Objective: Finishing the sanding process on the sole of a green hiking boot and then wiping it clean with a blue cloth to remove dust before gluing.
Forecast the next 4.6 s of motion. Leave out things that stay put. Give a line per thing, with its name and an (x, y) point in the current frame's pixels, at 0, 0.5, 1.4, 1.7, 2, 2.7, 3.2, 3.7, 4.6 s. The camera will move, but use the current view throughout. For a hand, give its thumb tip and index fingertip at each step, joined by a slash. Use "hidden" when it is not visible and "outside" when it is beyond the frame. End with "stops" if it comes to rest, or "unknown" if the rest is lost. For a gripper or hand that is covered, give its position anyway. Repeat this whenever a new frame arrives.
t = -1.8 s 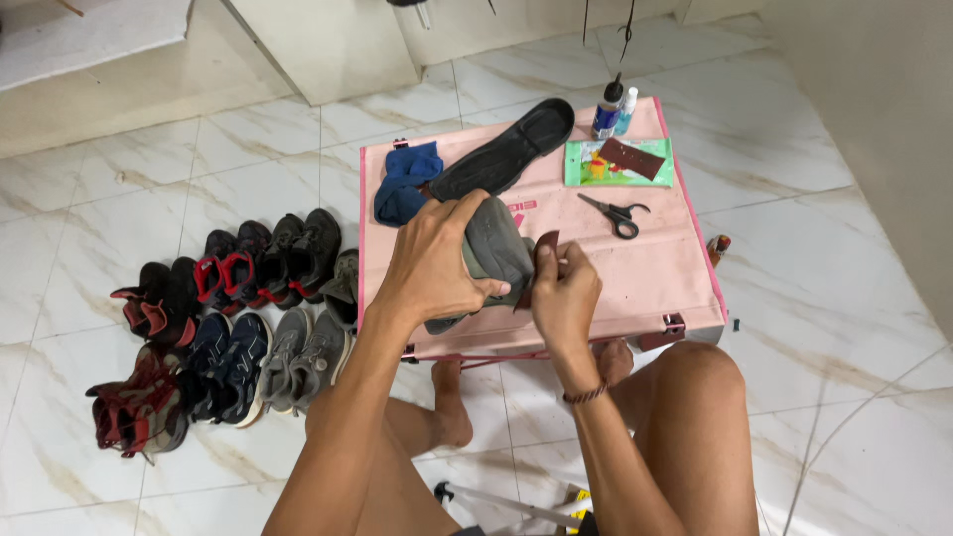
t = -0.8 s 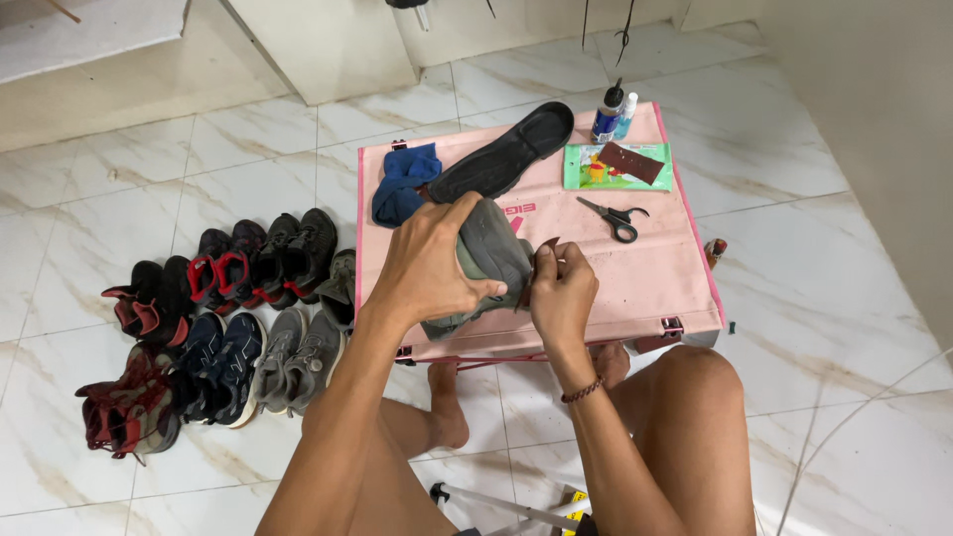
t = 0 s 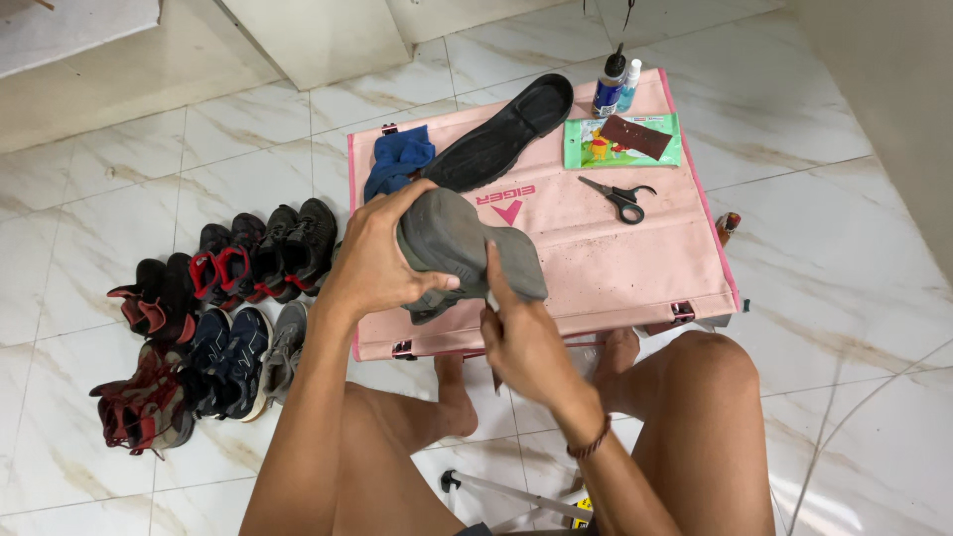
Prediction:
green hiking boot: (459, 253) (452, 260) (430, 290) (432, 281) (430, 256) (476, 269) (470, 270) (465, 276) (464, 263)
brown sandpaper piece with pale backing: (494, 335) (511, 338) (583, 215) stops
blue cloth: (398, 159) (398, 159) (398, 159) (383, 178) (498, 179) (518, 268) (531, 267) (527, 277) (526, 303)
left hand: (454, 284)/(441, 185) (441, 297)/(432, 197) (422, 333)/(407, 236) (421, 328)/(406, 228) (429, 301)/(412, 191) (480, 321)/(471, 214) (466, 317)/(463, 212) (464, 325)/(457, 220) (452, 308)/(454, 201)
right hand: (490, 318)/(492, 248) (505, 309)/(486, 269) (400, 242)/(388, 188) (405, 182)/(396, 157) (508, 160)/(517, 115) (527, 251)/(524, 224) (530, 251)/(531, 251) (533, 267)/(534, 266) (530, 287)/(529, 278)

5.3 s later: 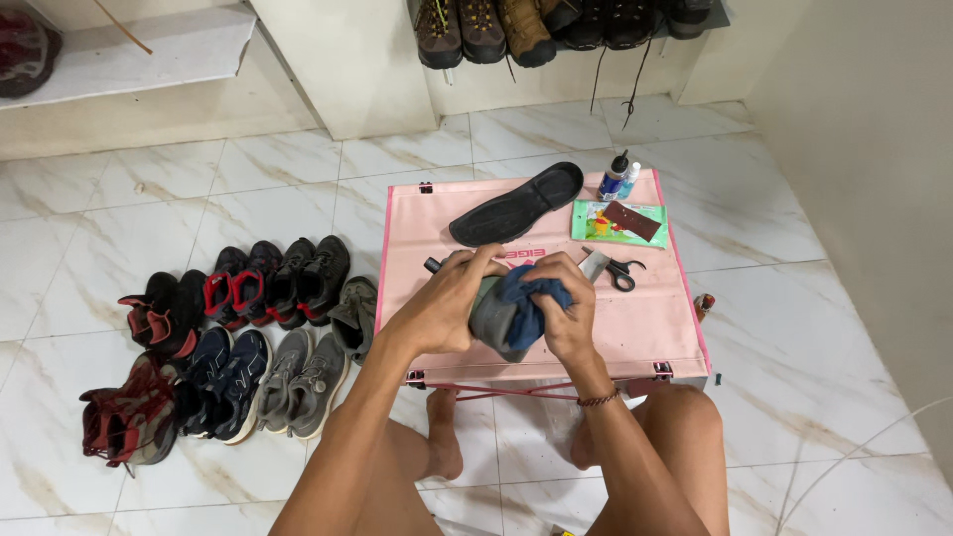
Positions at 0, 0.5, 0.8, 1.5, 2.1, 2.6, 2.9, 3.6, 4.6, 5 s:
green hiking boot: (491, 310) (488, 305) (471, 305) (471, 309) (466, 308) (447, 308) (461, 312) (461, 315) (503, 293) (523, 318)
blue cloth: (532, 301) (535, 319) (506, 310) (543, 319) (530, 298) (488, 295) (536, 293) (530, 301) (606, 300) (612, 303)
left hand: (467, 339)/(504, 262) (448, 323)/(497, 271) (434, 324)/(485, 279) (421, 331)/(447, 275) (428, 343)/(433, 276) (430, 340)/(424, 278) (441, 332)/(423, 282) (440, 338)/(419, 292) (446, 338)/(439, 264) (497, 379)/(479, 288)
right hand: (529, 289)/(521, 276) (537, 318)/(539, 295) (511, 310)/(507, 285) (543, 325)/(554, 317) (535, 300)/(532, 273) (486, 308)/(474, 282) (534, 295)/(531, 281) (525, 299)/(521, 286) (584, 316)/(613, 250) (568, 336)/(614, 262)

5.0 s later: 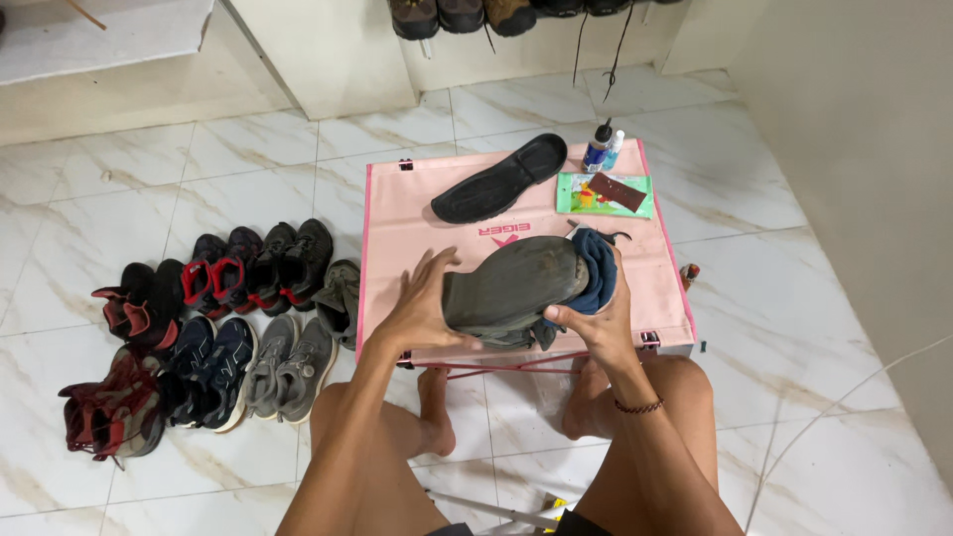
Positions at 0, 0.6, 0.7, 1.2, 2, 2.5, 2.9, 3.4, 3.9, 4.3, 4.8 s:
green hiking boot: (506, 292) (485, 296) (469, 295) (464, 298) (446, 292) (428, 286) (482, 280) (477, 284) stops
brown sandpaper piece with pale backing: (568, 245) (568, 245) (568, 245) (568, 245) (568, 245) (568, 245) (568, 235) (565, 233) (544, 228) (527, 243) (518, 244)
blue cloth: (594, 271) (566, 261) (571, 296) (583, 269) (460, 204) (456, 213) stops
left hand: (482, 353)/(462, 263) (518, 335)/(508, 245) (493, 331)/(492, 248) (482, 341)/(503, 262) (464, 325)/(496, 244) (455, 319)/(464, 235) (506, 312)/(503, 235) (508, 317)/(494, 237) (508, 315)/(503, 231) stops
right hand: (551, 307)/(597, 231) (557, 274)/(555, 255) (560, 308)/(559, 294) (575, 251)/(584, 245) (467, 186)/(474, 173) (529, 211)/(533, 204) (583, 244)/(593, 244) (581, 236)/(585, 239) (565, 235)/(570, 244) (555, 256)/(565, 259) (547, 253)/(555, 260)

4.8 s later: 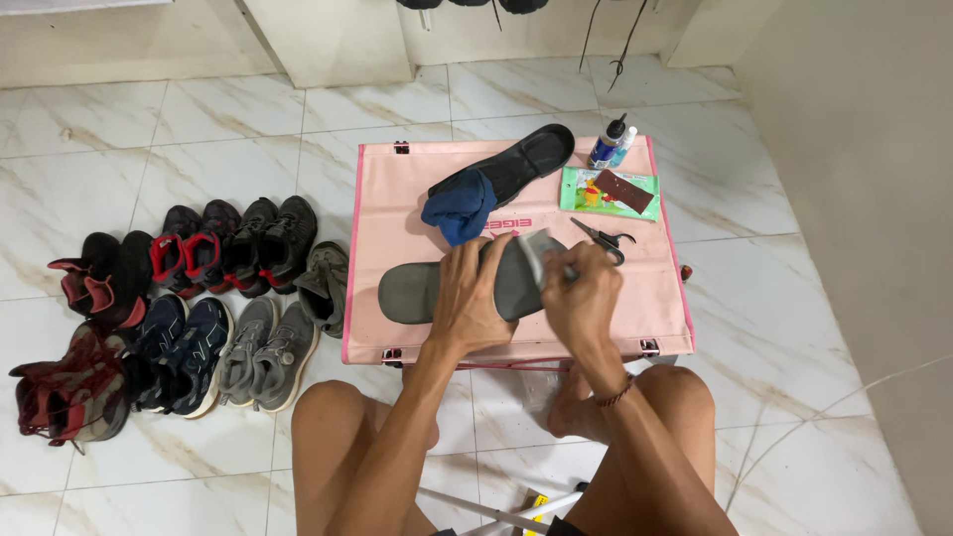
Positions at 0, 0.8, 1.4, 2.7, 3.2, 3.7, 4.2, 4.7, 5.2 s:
green hiking boot: (475, 284) (478, 295) (476, 297) (475, 304) (474, 308) (472, 308) (474, 302) (485, 307) (485, 315)
brown sandpaper piece with pale backing: (538, 256) (573, 269) (549, 292) (550, 309) (545, 323) (534, 301) (539, 310) (601, 327) (584, 324)
left hand: (506, 315)/(509, 233) (506, 327)/(512, 248) (504, 335)/(519, 252) (501, 338)/(516, 257) (508, 336)/(514, 256) (504, 334)/(508, 255) (504, 332)/(509, 252) (521, 346)/(499, 259) (520, 362)/(535, 287)
right hand: (553, 255)/(561, 264) (582, 272)/(597, 279) (543, 290)/(567, 298) (536, 290)/(559, 304) (551, 301)/(574, 314) (543, 284)/(563, 302) (539, 300)/(563, 321) (572, 289)/(567, 299) (549, 292)/(559, 312)

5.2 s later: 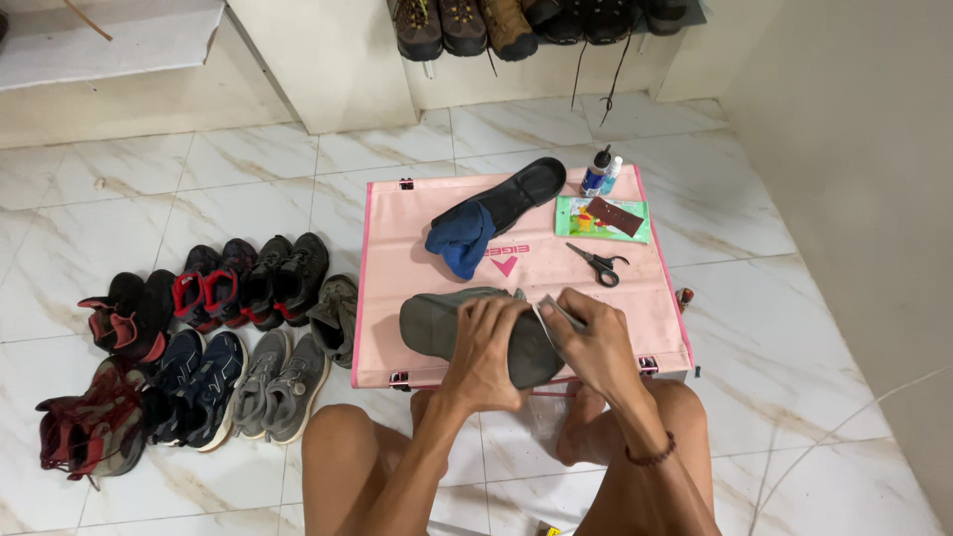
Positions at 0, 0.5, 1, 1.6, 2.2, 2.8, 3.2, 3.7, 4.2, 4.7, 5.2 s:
brown sandpaper piece with pale backing: (552, 317) (568, 341) (547, 305) (562, 305) (549, 299) (559, 304) (560, 310) (556, 304) (565, 302) (543, 288) (542, 279)
left hand: (521, 379)/(531, 305) (520, 382)/(537, 308) (520, 370)/(530, 291) (514, 363)/(523, 287) (523, 367)/(535, 292) (519, 368)/(530, 292) (517, 370)/(530, 294) (521, 372)/(533, 297) (525, 364)/(536, 289) (521, 368)/(534, 299) (518, 356)/(526, 281)
right hand: (546, 310)/(556, 329) (552, 328)/(578, 354) (555, 299)/(558, 297) (567, 301)/(561, 301) (554, 304)/(550, 303) (560, 319)/(553, 318) (562, 327)/(553, 324) (562, 317)/(552, 314) (562, 312)/(559, 315) (551, 292)/(550, 298) (552, 285)/(545, 285)

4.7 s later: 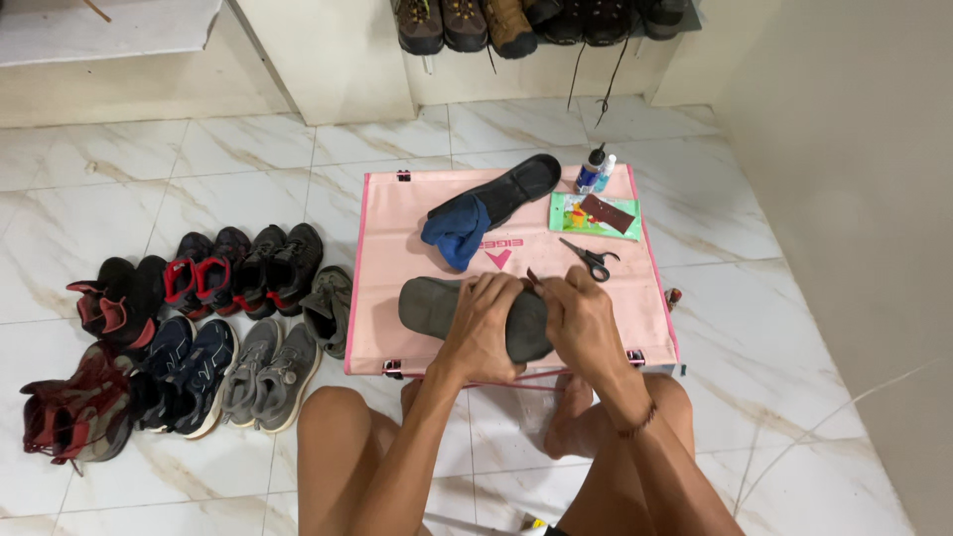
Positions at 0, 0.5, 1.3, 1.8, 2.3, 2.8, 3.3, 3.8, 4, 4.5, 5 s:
brown sandpaper piece with pale backing: (536, 283) (536, 274) (535, 281) (598, 294) (525, 291) (536, 281) (548, 268) (579, 296) (594, 285) (567, 258) (543, 290)
left hand: (512, 360)/(527, 293) (509, 349)/(520, 275) (513, 326)/(504, 253) (503, 330)/(487, 257) (506, 334)/(490, 259) (511, 336)/(506, 260) (527, 341)/(528, 269) (509, 372)/(499, 278) (495, 359)/(492, 279) (519, 351)/(501, 280) (519, 347)/(496, 278)
right hand: (543, 287)/(543, 292) (544, 280)/(538, 280) (539, 290)/(532, 286) (601, 299)/(595, 298) (524, 301)/(519, 304) (533, 289)/(531, 292) (543, 280)/(538, 273) (587, 297)/(577, 292) (599, 291)/(594, 285) (568, 267)/(566, 272) (551, 300)/(552, 308)

